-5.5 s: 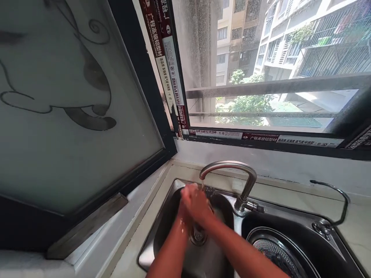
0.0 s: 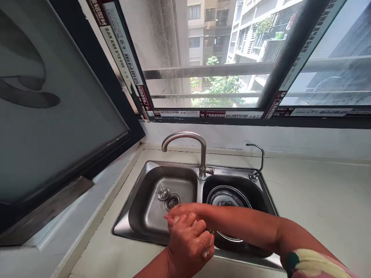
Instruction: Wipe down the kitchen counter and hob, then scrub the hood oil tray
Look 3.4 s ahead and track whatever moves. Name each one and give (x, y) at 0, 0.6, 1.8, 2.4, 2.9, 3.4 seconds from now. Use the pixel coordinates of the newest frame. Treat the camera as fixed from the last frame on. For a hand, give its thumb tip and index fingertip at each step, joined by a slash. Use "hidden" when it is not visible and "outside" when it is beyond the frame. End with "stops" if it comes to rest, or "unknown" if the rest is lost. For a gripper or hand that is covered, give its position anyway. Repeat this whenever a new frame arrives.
pink cloth with purple band: (188, 232) hidden hidden hidden outside (263, 250)
left hand: (209, 234)/(204, 245) (208, 242)/(206, 247) unknown
right hand: (175, 208)/(182, 215) (187, 203)/(186, 211) unknown

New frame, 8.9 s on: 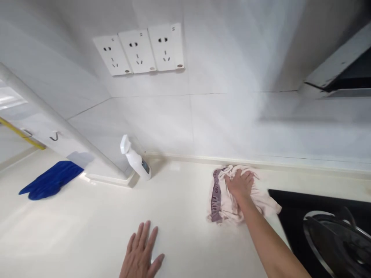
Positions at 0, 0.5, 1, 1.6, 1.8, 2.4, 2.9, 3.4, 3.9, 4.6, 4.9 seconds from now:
pink cloth with purple band: (238, 195) (166, 191) (248, 207) (211, 262) (258, 218) outside outside outside outside outside outside
left hand: (158, 253)/(157, 230) (158, 253)/(156, 229) (160, 254)/(156, 229) outside/(133, 255) outside/(142, 256) outside/(142, 255) outside/(134, 256) outside/(136, 258) outside/(137, 262) outside outside
right hand: (226, 177)/(240, 171) (156, 179)/(163, 169) (247, 193)/(256, 185) (204, 246)/(206, 231) (255, 206)/(255, 198) outside outside outside outside outside outside

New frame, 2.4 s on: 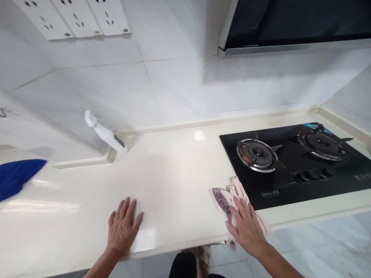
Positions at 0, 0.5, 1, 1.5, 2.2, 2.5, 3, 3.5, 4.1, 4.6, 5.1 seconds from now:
pink cloth with purple band: (237, 207) (170, 236) (238, 215) (184, 226) (176, 225) (224, 216) (171, 231) (101, 243) (105, 245) outside (114, 237)
left hand: (138, 214)/(133, 201) (129, 217)/(126, 203) (133, 214)/(129, 204) (135, 217)/(130, 204) (180, 252)/(178, 224) (241, 244)/(237, 216) (162, 268)/(163, 235) (84, 277)/(79, 254) outside/(77, 276) outside (96, 229)/(98, 214)
right hand: (231, 224)/(230, 211) (145, 245)/(140, 232) (235, 230)/(231, 210) (167, 262)/(160, 230) (190, 250)/(183, 228) (238, 237)/(233, 216) (176, 255)/(163, 235) outside/(94, 248) (138, 235)/(142, 219) outside (147, 215)/(148, 206)

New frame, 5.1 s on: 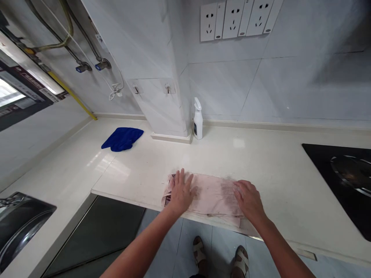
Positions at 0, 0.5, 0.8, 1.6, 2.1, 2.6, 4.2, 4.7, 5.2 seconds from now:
pink cloth with purple band: (206, 197) (172, 197) (193, 208) (265, 221) outside (245, 212) (175, 154) (180, 164) (138, 177)
left hand: (193, 185)/(193, 175) (168, 190)/(163, 177) (192, 208)/(183, 189) (270, 236)/(259, 204) (194, 197)/(191, 188) (172, 211)/(170, 202) unknown
right hand: (235, 190)/(231, 183) (184, 201)/(186, 186) (211, 219)/(210, 201) (299, 231)/(304, 239) outside (210, 191)/(212, 191) (164, 157)/(169, 149) (171, 166)/(174, 154) (127, 188)/(127, 174)

